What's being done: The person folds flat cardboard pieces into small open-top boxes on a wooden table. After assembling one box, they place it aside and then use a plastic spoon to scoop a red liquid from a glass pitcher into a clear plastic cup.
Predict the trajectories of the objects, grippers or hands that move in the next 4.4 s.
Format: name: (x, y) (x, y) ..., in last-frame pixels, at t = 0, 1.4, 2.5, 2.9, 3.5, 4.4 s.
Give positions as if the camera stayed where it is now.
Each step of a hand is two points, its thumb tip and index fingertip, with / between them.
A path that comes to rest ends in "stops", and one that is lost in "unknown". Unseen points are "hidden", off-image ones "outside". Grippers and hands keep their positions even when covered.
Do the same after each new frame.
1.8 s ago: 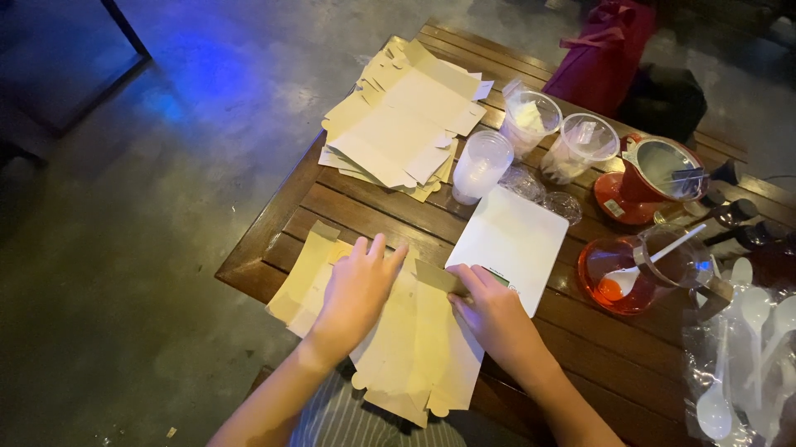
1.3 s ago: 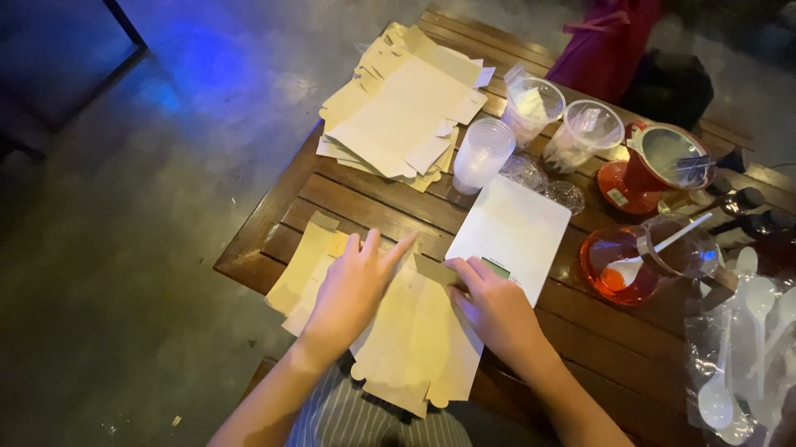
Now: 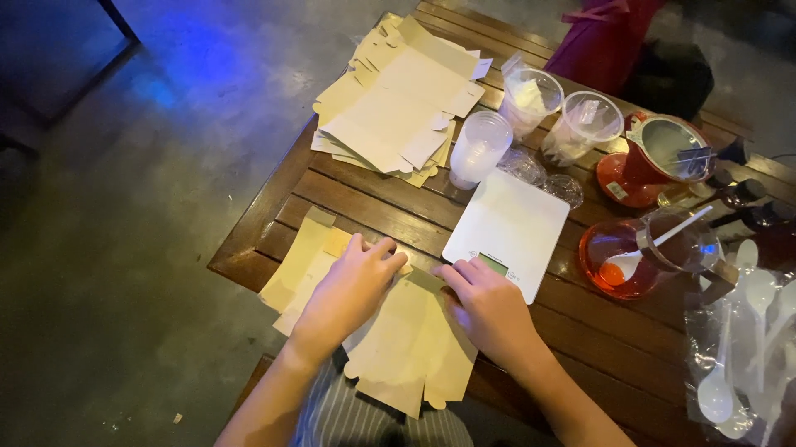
brown cardboard box blank: (371, 310) (345, 271) stops
left hand: (382, 286)/(399, 272) (391, 274)/(376, 224) stops
right hand: (447, 296)/(442, 279) (401, 330)/(402, 286) (417, 311)/(410, 296) (415, 317)/(406, 298) (422, 313)/(426, 303) (437, 302)/(440, 302)

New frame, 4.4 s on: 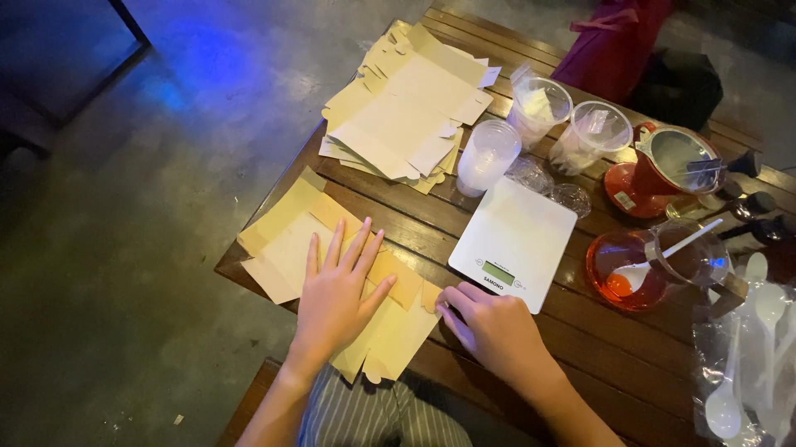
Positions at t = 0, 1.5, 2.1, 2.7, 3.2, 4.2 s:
brown cardboard box blank: (345, 276) (348, 276) (353, 284) (352, 263) (365, 299) (371, 293)
left hand: (398, 278)/(382, 229) (380, 266)/(357, 223) (405, 279)/(383, 231) (416, 305)/(325, 253) (426, 309)/(413, 287) (420, 309)/(414, 285)
right hand: (442, 308)/(445, 308) (433, 315)/(436, 283) (447, 294)/(440, 284) (449, 315)/(451, 305) (445, 311)/(443, 286) (445, 312)/(460, 315)

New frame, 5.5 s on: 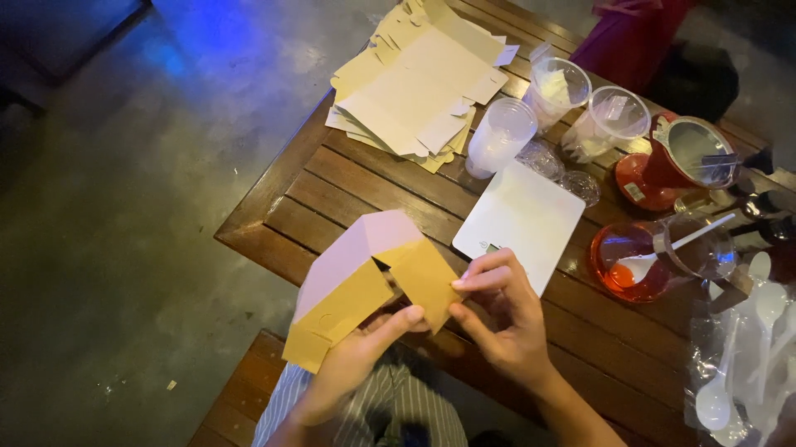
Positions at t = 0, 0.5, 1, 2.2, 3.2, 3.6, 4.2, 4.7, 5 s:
brown cardboard box blank: (373, 273) (347, 294) (356, 283) (391, 242) (372, 285) (371, 289) (383, 266) (415, 247) (420, 246)
left hand: (416, 311)/(410, 280) (412, 341)/(414, 314) (408, 344)/(414, 314) (416, 305)/(417, 275) (404, 304)/(397, 278) (405, 310)/(385, 274) (421, 276)/(420, 266) (428, 333)/(420, 294) (428, 310)/(424, 296)
right hand: (453, 307)/(458, 289) (421, 345)/(432, 316) (424, 344)/(402, 336) (439, 300)/(441, 279) (434, 314)/(427, 300) (434, 317)/(438, 287) (429, 327)/(424, 310) (517, 262)/(506, 232) (483, 295)/(493, 213)

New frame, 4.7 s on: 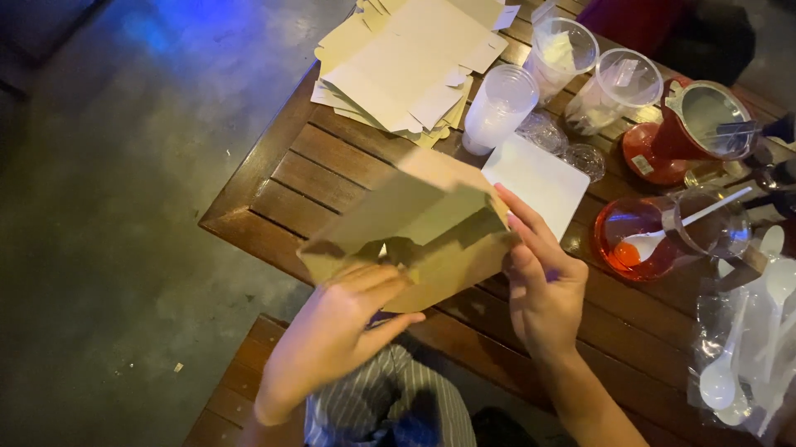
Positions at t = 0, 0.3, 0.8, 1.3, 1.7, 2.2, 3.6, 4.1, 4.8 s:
brown cardboard box blank: (410, 233) (414, 233) (412, 230) (413, 221) (419, 218) (422, 219) (406, 244) (406, 247) (408, 259)
left hand: (425, 323)/(417, 283) (424, 302)/(420, 287) (455, 339)/(442, 270) (418, 284)/(413, 250) (427, 288)/(423, 254) (434, 292)/(425, 257) (442, 324)/(437, 299) (438, 316)/(450, 305) (443, 310)/(447, 292)
right hand: (519, 249)/(508, 216) (483, 286)/(494, 196) (471, 305)/(464, 225) (453, 303)/(453, 288) (460, 282)/(476, 282) (465, 279)/(478, 283) (453, 317)/(490, 283) (448, 306)/(451, 289) (471, 300)/(476, 281)

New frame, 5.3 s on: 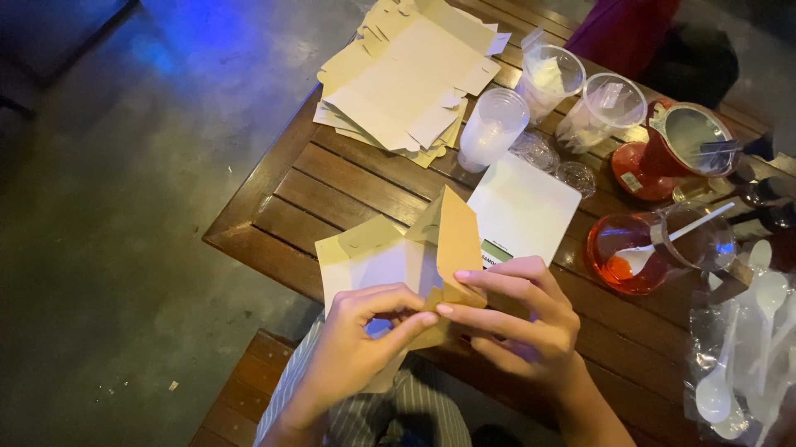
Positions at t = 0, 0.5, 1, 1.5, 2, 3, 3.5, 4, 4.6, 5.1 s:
brown cardboard box blank: (404, 273) (405, 272) (405, 273) (398, 265) (393, 264) (363, 261) (372, 254) (422, 193) (398, 279) (403, 277)
left hand: (438, 318)/(434, 324) (433, 319)/(429, 323) (433, 318)/(428, 319) (426, 312)/(422, 304) (429, 316)/(421, 307) (413, 321)/(418, 316) (423, 327)/(431, 317) (330, 276)/(351, 275) (340, 258)/(340, 267) (338, 249)/(325, 213)
right hand: (472, 324)/(447, 306) (477, 316)/(462, 312) (471, 309)/(468, 309) (470, 309)/(459, 296) (468, 310)/(455, 299) (425, 344)/(433, 320) (440, 322)/(455, 319) (446, 308)/(475, 315) (490, 278)/(546, 242) (489, 261)/(498, 231)

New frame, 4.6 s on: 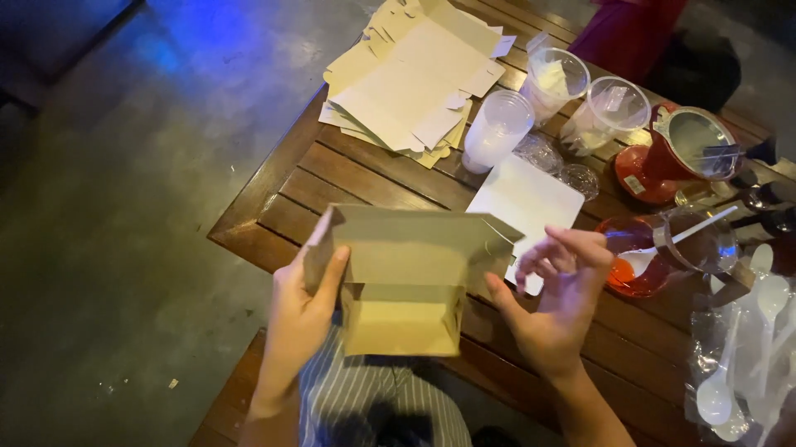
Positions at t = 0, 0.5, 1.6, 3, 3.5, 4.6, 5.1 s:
brown cardboard box blank: (402, 276) (407, 274) (380, 263) (405, 232) (400, 236) (400, 240) (403, 250)
left hand: (344, 255)/(344, 264) (343, 246)/(330, 209) (480, 262)/(469, 274) (456, 276)/(450, 281) (452, 273)/(443, 274) (459, 284)/(446, 273) (470, 300)/(460, 282)
right hand: (493, 276)/(549, 241) (492, 259)/(502, 229) (468, 283)/(514, 246) (475, 282)/(487, 269) (474, 270)/(475, 262) (469, 275)/(475, 272) (471, 293)/(485, 285)

